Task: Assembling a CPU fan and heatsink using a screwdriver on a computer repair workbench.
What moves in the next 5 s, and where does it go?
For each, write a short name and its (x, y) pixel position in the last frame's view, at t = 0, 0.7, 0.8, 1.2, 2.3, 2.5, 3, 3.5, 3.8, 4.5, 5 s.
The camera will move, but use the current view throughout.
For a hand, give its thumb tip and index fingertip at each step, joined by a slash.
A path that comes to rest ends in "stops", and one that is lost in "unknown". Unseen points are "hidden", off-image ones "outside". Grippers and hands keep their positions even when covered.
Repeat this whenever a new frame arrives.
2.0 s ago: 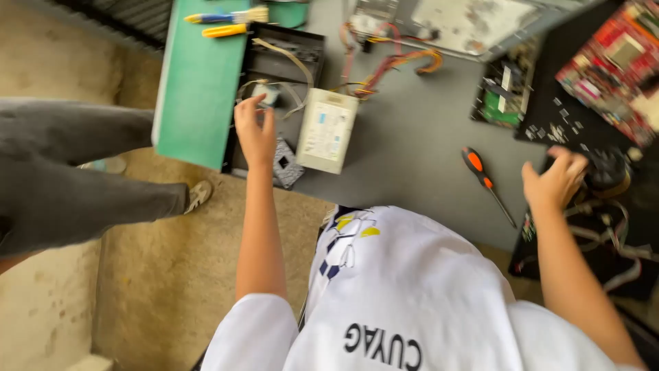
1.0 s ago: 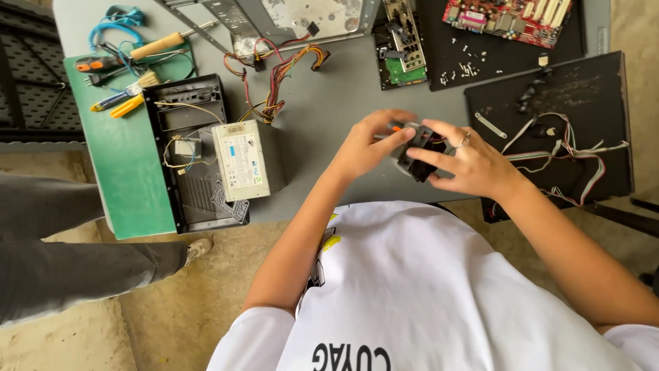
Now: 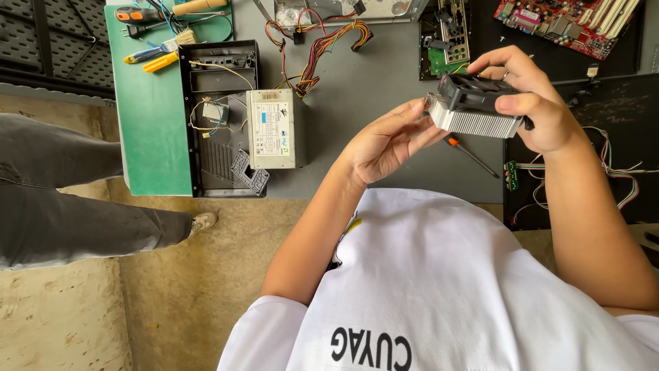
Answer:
black CPU fan with aluminium heatsink: (476, 106) (472, 104) (468, 106) (458, 106) (396, 146) (395, 144) (397, 144) (397, 140) stops
orange and grey screwdriver: (459, 146) (459, 146) (459, 146) (459, 146) (459, 146) (459, 146) (460, 152) (469, 123) (412, 131) (354, 157) (352, 165)
left hand: (422, 105)/(437, 108) (414, 82)/(424, 112) (419, 89)/(430, 101) (411, 97)/(406, 112) (375, 152)/(367, 150) (369, 155)/(363, 136) (388, 165)/(386, 121) (388, 163)/(382, 115) (388, 163)/(383, 120) (387, 164)/(383, 124) (386, 164)/(380, 126)
right hand: (503, 104)/(473, 70) (500, 101)/(505, 81) (494, 106)/(500, 81) (479, 105)/(484, 81) (408, 162)/(398, 136) (415, 144)/(423, 120) (461, 170)/(458, 153) (468, 119)/(476, 126) (447, 131)/(426, 140) (395, 166)/(382, 158) (387, 172)/(400, 154)

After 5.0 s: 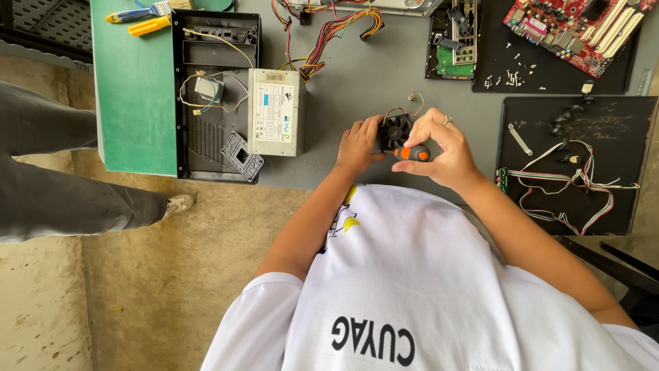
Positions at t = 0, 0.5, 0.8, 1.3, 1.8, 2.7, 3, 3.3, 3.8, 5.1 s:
orange and grey screwdriver: (409, 154) (419, 152) (418, 156) (410, 146) (417, 142) (409, 151) (419, 144) (422, 138) (404, 146) (414, 152)
right hand: (395, 166)/(410, 149) (409, 164)/(406, 151) (412, 173)/(411, 167) (398, 149)/(430, 155) (392, 139)/(426, 117) (412, 166)/(408, 144) (399, 149)/(406, 134) (393, 132)/(430, 119) (389, 166)/(397, 132) (412, 170)/(398, 149)

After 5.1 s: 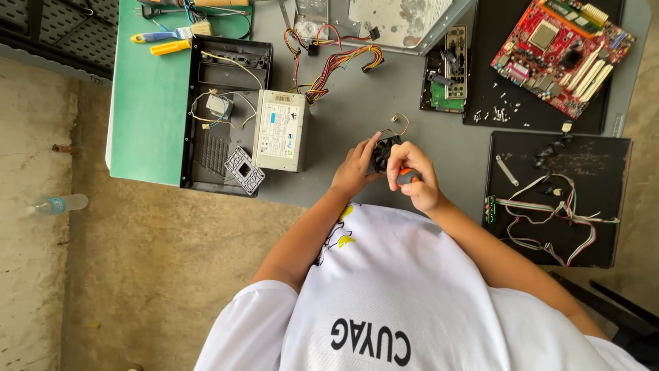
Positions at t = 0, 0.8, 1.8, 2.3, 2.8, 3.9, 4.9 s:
orange and grey screwdriver: (406, 172) (416, 133) (383, 127) (390, 127) (395, 118) (391, 108) (397, 118)
left hand: (380, 176)/(377, 133) (381, 167)/(370, 130) (378, 174)/(368, 139) (378, 174)/(368, 138) (392, 143)/(385, 109) (380, 169)/(366, 137) (377, 168)/(367, 133)
right hand: (404, 189)/(392, 169) (421, 124)/(409, 124) (385, 121)/(367, 122) (389, 123)/(385, 124) (385, 124)/(381, 118) (375, 108)/(408, 111) (387, 124)/(391, 100)

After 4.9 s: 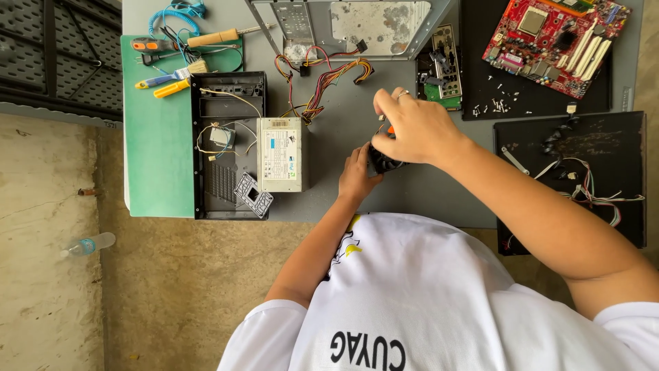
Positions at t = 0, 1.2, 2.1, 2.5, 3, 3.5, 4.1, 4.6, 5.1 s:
black CPU fan with aluminium heatsink: (385, 158) (389, 155) (399, 152) stops
orange and grey screwdriver: (391, 131) (452, 153) (442, 162) (446, 160) (446, 142) (442, 156) (451, 158) (437, 154) (439, 149)
left hand: (382, 178)/(368, 144) (381, 176)/(370, 144) (415, 177)/(396, 128) (406, 171)/(393, 133) stops
right hand: (382, 138)/(383, 114) (458, 151)/(472, 139) (444, 149)/(444, 145) (455, 145)/(440, 153) (432, 149)/(440, 144) (453, 149)/(436, 164) (452, 161)/(440, 161) (428, 156)/(437, 152) (429, 152)/(450, 143)

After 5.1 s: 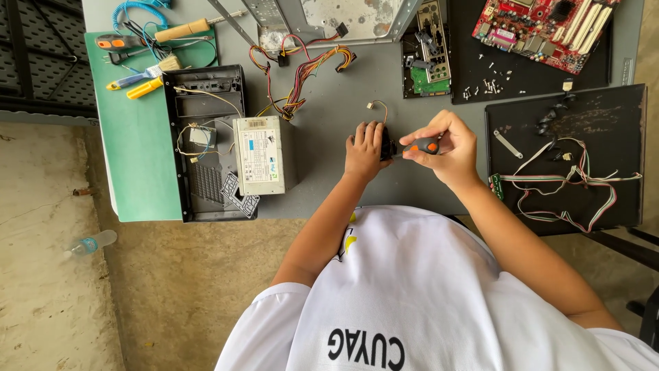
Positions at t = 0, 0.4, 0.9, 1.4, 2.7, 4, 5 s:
black CPU fan with aluminium heatsink: (383, 144) (383, 145) (383, 144) (383, 144) (381, 156) (380, 154) (383, 159)
orange and grey screwdriver: (417, 147) (411, 155) (419, 151) (414, 169) (414, 147) (434, 126) (422, 124)
left hand: (389, 163)/(380, 124) (387, 164)/(379, 125) (389, 162)/(379, 124) (390, 163)/(378, 124) (388, 176)/(381, 126) (384, 175)/(377, 136) (384, 179)/(379, 140)
right hand: (406, 151)/(428, 140) (386, 164)/(417, 139) (409, 161)/(417, 137) (418, 159)/(400, 158) (411, 154)/(408, 145) (428, 116)/(438, 115) (405, 113)/(437, 107)

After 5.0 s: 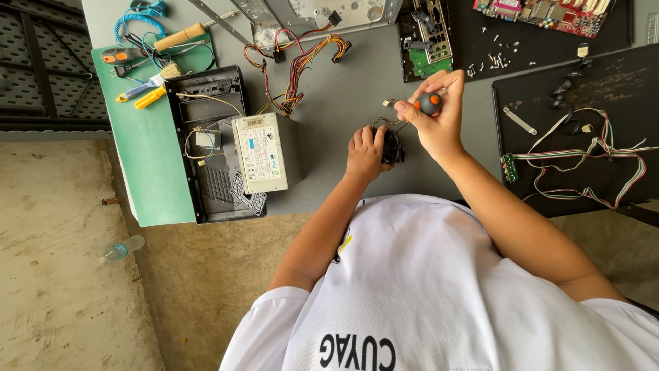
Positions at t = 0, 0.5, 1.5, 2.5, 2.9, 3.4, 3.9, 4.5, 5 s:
orange and grey screwdriver: (417, 109) (412, 113) (411, 125) (414, 119) (409, 103) (405, 112) (410, 112) (418, 113) (409, 117)
right hand: (398, 99)/(432, 89) (401, 116)/(421, 89) (406, 107)/(407, 107) (389, 122)/(423, 101) (407, 113)/(406, 90) (390, 110)/(394, 110) (410, 90)/(396, 104) (430, 101)/(408, 104) (406, 100)/(399, 117)

